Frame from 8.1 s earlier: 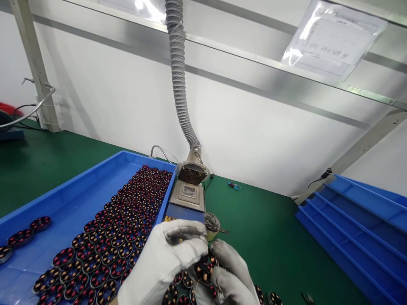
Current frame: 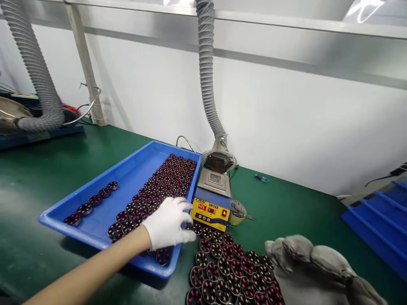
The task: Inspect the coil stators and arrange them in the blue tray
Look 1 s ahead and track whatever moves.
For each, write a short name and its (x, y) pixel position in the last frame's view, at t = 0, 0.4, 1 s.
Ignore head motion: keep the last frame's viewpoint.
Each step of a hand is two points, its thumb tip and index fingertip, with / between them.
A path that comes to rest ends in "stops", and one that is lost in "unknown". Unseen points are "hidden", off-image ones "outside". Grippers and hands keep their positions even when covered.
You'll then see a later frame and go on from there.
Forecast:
left hand: (192, 232)/(186, 221) (191, 244)/(193, 232) (247, 221)/(261, 215)

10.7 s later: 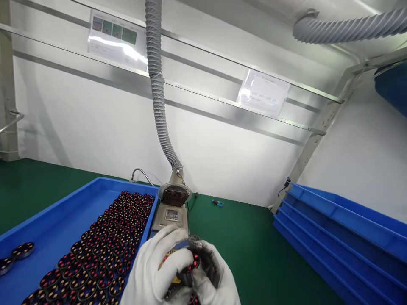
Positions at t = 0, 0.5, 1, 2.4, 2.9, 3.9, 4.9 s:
coil stator with red windings: (189, 265) (184, 267) (190, 274) hidden hidden hidden hidden
coil stator with red windings: hidden hidden hidden (179, 263) (189, 263) (186, 268) (177, 274)
left hand: (183, 280)/(187, 258) (180, 277)/(186, 250) (189, 294)/(187, 259) (173, 252)/(178, 245) (176, 282)/(188, 243) (173, 271)/(182, 263) (178, 243)/(185, 242)

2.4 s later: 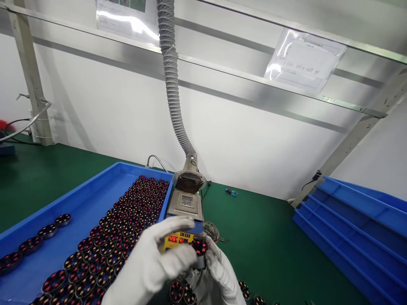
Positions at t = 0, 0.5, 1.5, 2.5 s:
coil stator with red windings: (198, 252) (208, 254) (206, 258) (196, 263)
left hand: (191, 241)/(196, 235) (195, 269)/(207, 234) (192, 260)/(202, 254) (198, 233)/(204, 232)
right hand: (203, 246)/(196, 235) (221, 248)/(199, 244) (215, 258)/(201, 238) (195, 262)/(196, 263)

